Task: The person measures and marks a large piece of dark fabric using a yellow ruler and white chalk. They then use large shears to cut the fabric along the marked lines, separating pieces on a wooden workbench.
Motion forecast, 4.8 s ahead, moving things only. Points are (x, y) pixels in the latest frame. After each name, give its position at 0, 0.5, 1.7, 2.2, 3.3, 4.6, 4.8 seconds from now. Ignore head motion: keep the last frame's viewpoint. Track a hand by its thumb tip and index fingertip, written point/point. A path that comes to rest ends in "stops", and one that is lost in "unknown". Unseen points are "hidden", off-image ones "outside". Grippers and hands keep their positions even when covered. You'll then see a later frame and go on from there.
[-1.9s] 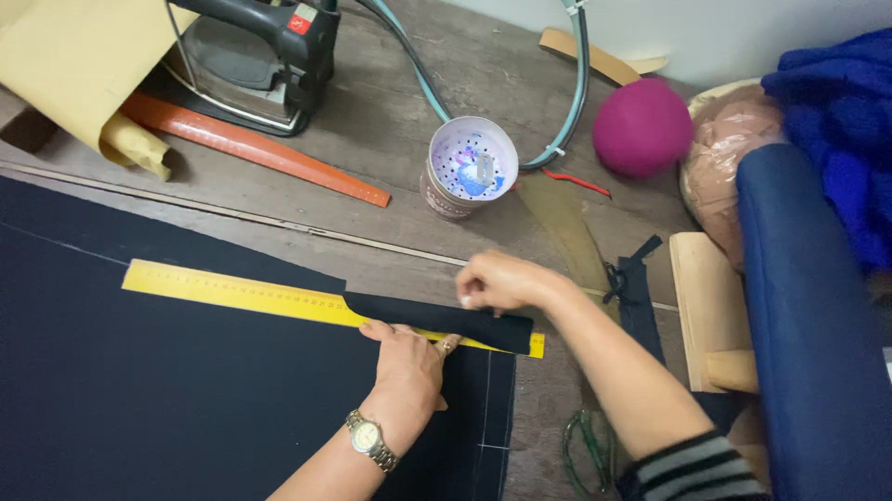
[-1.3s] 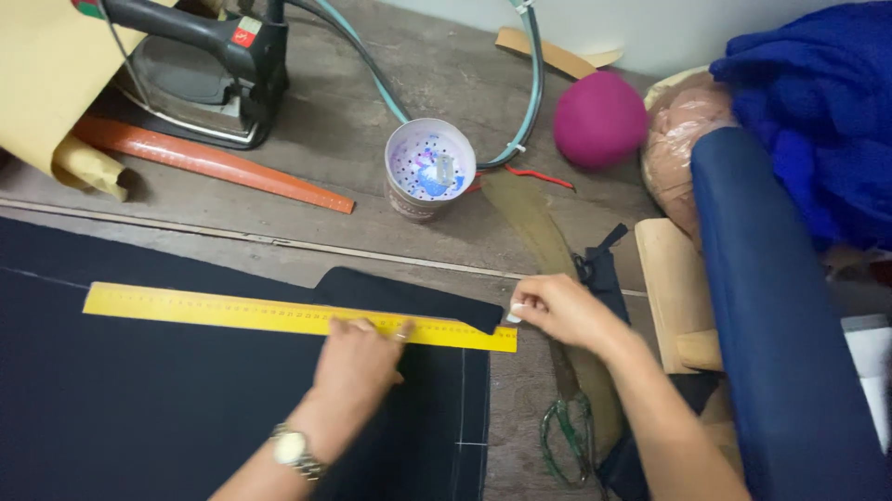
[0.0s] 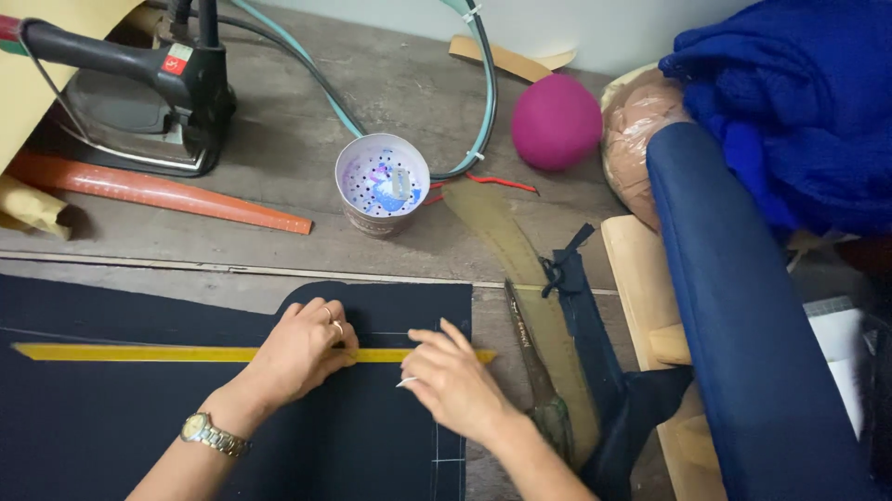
yellow ruler: (251, 355) (519, 298) (541, 313) stops
white tailor's chalk: (406, 381) (592, 439) (490, 369) (487, 391) stops
small rounded dark fabric piece: (383, 312) (377, 315) (280, 240) stops
large green-handled shears: (541, 383) (541, 383) (541, 383) (530, 379) (538, 388) (280, 374) (267, 381)
left hand: (352, 358)/(350, 352) (319, 290)/(299, 276) (198, 478)/(188, 454) outside/(204, 489) outside (201, 418)/(194, 390) (200, 419)/(195, 390)
right hand: (406, 385)/(402, 379) (596, 442)/(598, 441) (495, 375)/(495, 372) (534, 399)/(538, 388) (513, 428)/(517, 409) (312, 382)/(348, 369) (299, 388)/(336, 377)

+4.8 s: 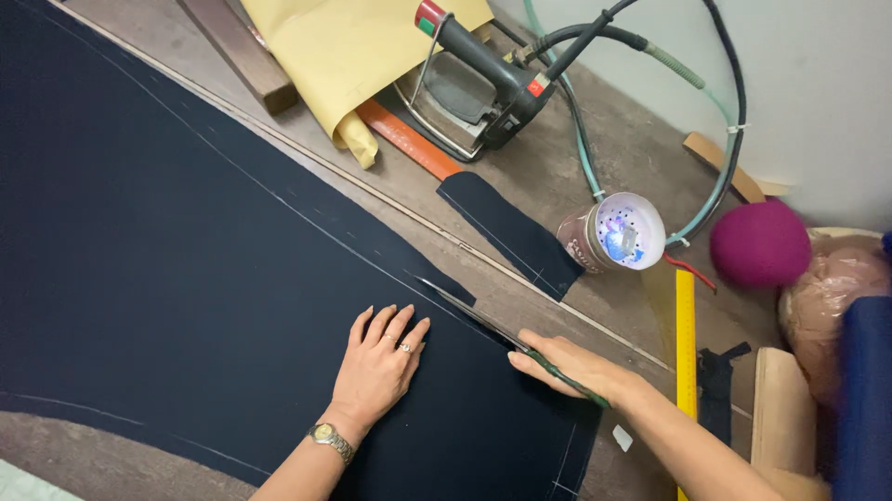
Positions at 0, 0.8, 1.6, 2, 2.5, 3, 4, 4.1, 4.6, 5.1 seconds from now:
large green-handled shears: (514, 344) (511, 345) (492, 332) (495, 332) (474, 317) (464, 312) (437, 299) (437, 298) (413, 282) (412, 280)
left hand: (420, 344)/(427, 321) (420, 343)/(426, 321) (385, 311)/(389, 286) (341, 275)/(346, 248) (342, 273)/(348, 246) (341, 271)/(344, 244) (334, 269)/(332, 244) (333, 269)/(332, 244) (332, 267)/(327, 239) (244, 190)/(240, 158)
right hand: (510, 359)/(525, 364) (501, 356)/(535, 368) (482, 337)/(507, 355) (487, 338)/(512, 357) (465, 318)/(490, 340) (454, 313)/(480, 335) (425, 303)/(453, 329) (424, 302)/(451, 329) (395, 286)/(429, 308) (396, 294)/(428, 297)

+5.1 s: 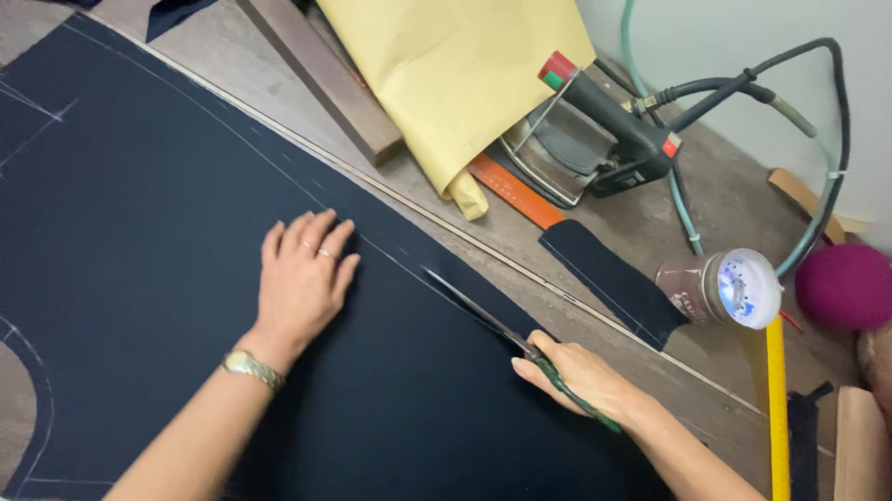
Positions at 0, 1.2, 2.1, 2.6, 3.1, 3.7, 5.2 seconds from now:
large green-handled shears: (525, 348) (488, 323) (467, 309) (442, 295) (445, 293) (419, 270) (392, 270)
left hand: (357, 261)/(351, 226) (348, 256)/(353, 224) (345, 257)/(339, 223) (346, 254)/(332, 219) (349, 254)/(329, 221) (350, 254)/(327, 221) (219, 169)/(232, 135)
right hand: (514, 365)/(543, 366) (476, 333)/(509, 348) (456, 313)/(484, 343) (429, 294)/(458, 324) (428, 294)/(458, 324) (402, 268)/(434, 304) (371, 276)/(403, 298)

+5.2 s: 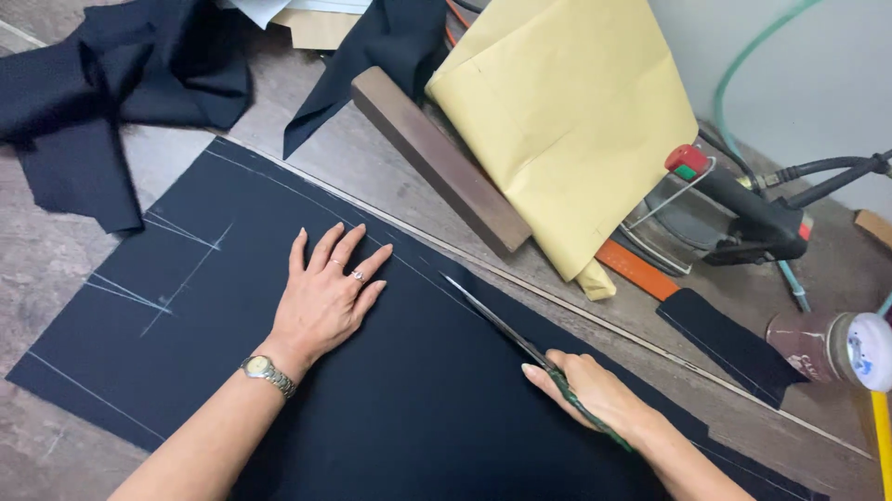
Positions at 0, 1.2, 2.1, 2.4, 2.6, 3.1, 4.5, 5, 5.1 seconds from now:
large green-handled shears: (541, 362) (503, 331) (486, 314) (483, 311) (468, 299) (466, 296) (435, 273) (421, 261) (421, 260)
left hand: (382, 284)/(388, 248) (380, 280)/(389, 247) (377, 279)/(381, 244) (377, 279)/(370, 245) (377, 279)/(362, 248) stops
right hand: (523, 370)/(556, 388) (487, 337)/(523, 359) (471, 319)/(503, 349) (467, 315)/(498, 341) (452, 303)/(484, 330) (451, 301)/(483, 332) (416, 276)/(453, 307) (400, 264)/(437, 292) (400, 263)/(437, 292)

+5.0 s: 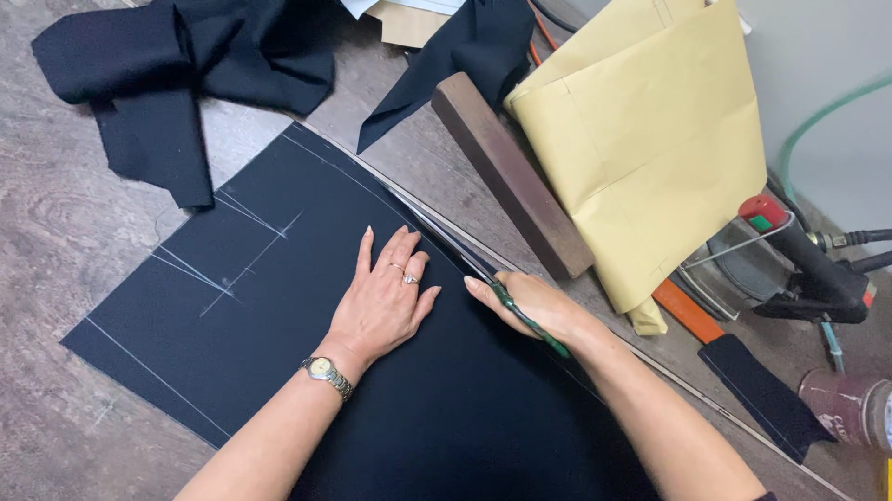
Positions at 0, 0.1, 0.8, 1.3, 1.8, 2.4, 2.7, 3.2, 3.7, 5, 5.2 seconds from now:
large green-handled shears: (486, 278) (487, 277) (474, 266) (474, 262) (461, 254) (473, 273) (462, 262) (461, 254) (451, 257) (439, 241) (439, 242)
left hand: (440, 289)/(424, 261) (440, 290)/(425, 260) (440, 289)/(423, 261) (440, 289)/(425, 261) (440, 290)/(424, 260) (383, 240)/(368, 210) (338, 205)/(336, 167) (336, 203)/(338, 166) (336, 205)/(337, 167) (334, 205)/(329, 165) (334, 204)/(327, 165)
right hand: (468, 279)/(496, 310) (468, 278)/(496, 310) (455, 267)/(485, 299) (453, 265)/(483, 300) (447, 257)/(477, 292) (455, 279)/(484, 299) (445, 267)/(477, 295) (442, 256)/(474, 289) (430, 261)/(466, 292) (418, 244)/(454, 277) (419, 243)/(456, 278)

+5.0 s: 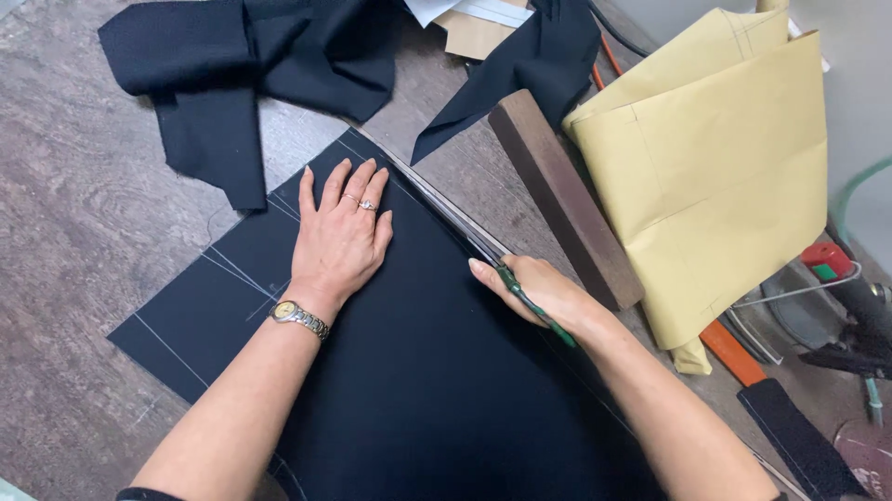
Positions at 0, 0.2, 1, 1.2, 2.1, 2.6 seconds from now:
large green-handled shears: (492, 260) (492, 261) (479, 248) (479, 246) (464, 234) (455, 227)
right hand: (473, 263)/(502, 298) (473, 261)/(504, 299) (459, 248)/(491, 286) (459, 247)/(494, 284) (445, 234)/(480, 272) (437, 223)/(471, 259)

